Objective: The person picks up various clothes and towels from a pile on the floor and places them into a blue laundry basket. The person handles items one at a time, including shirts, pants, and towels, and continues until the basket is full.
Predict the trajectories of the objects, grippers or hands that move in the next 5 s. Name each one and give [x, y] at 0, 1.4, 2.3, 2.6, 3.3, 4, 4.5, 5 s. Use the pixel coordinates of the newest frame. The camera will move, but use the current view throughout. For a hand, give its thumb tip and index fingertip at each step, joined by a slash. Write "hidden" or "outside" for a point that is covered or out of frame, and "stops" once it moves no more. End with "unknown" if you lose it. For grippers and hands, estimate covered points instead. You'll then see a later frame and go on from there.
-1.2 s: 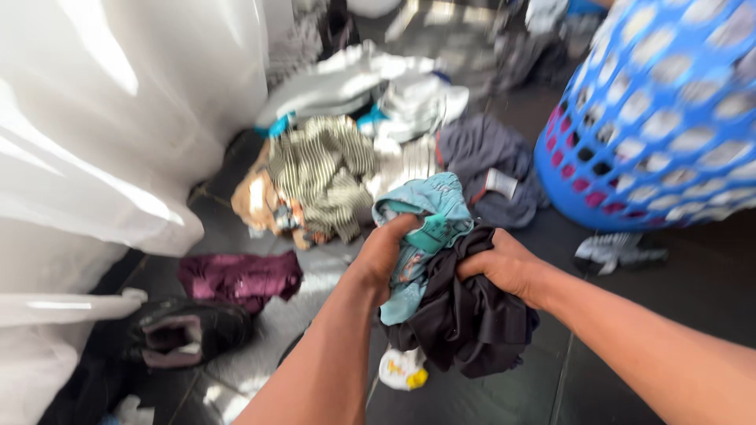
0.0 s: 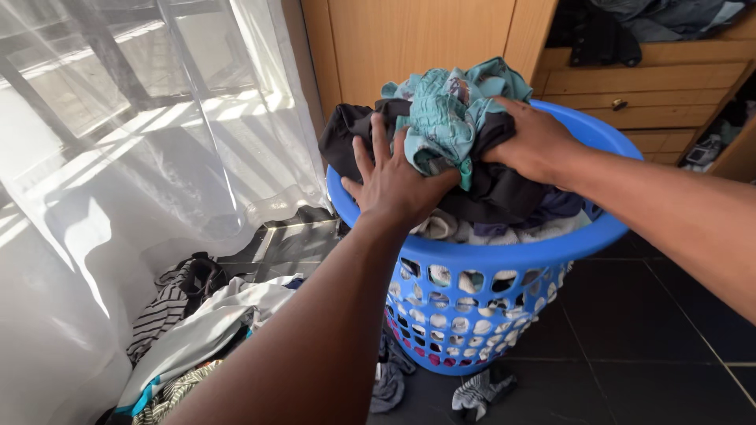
teal patterned garment: [449, 109] [448, 129] [456, 128] [447, 127] [450, 117] [451, 123] [452, 115] [408, 128]
black garment: [472, 177] [450, 195] [471, 186] [447, 185] [471, 190] [429, 186] [437, 169] [489, 141]
left hand: [454, 182]/[406, 127] [429, 160]/[406, 188] [459, 147]/[407, 114] [426, 144]/[395, 153] [484, 140]/[438, 106] [406, 166]/[391, 178] [403, 155]/[393, 155] [513, 180]/[464, 95]
right hand: [484, 161]/[494, 103] [465, 195]/[484, 142] [476, 165]/[502, 166] [477, 152]/[498, 157] [479, 160]/[502, 159] [433, 197]/[433, 140] [451, 162]/[464, 140] [521, 132]/[523, 136]

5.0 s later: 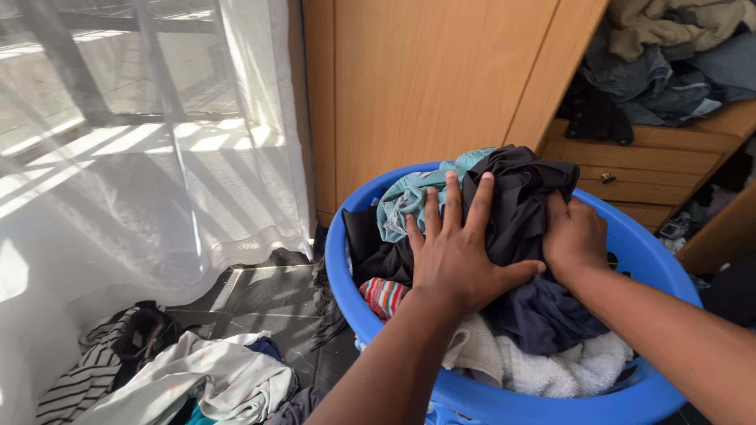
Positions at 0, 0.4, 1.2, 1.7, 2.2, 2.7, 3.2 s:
teal patterned garment: [423, 198] [454, 158] [454, 158] [454, 158] [454, 158] [454, 158] hidden
black garment: [514, 213] [467, 196] [400, 205] [387, 198] [386, 186] [300, 165] hidden
navy blue garment: [546, 313] [546, 313] [563, 248] [523, 246] [520, 216] [445, 208] hidden
left hand: [545, 270]/[491, 164] [451, 218]/[420, 210] [445, 223]/[414, 217] [475, 242]/[418, 212] [443, 245]/[420, 209] [282, 237]/[286, 212] [114, 396]/[117, 372]
right hand: [547, 194]/[545, 196] [528, 196]/[535, 191] [558, 208]/[567, 165] [505, 210]/[535, 198] [442, 227]/[454, 161] [291, 228]/[258, 215] [101, 414]/[82, 382]

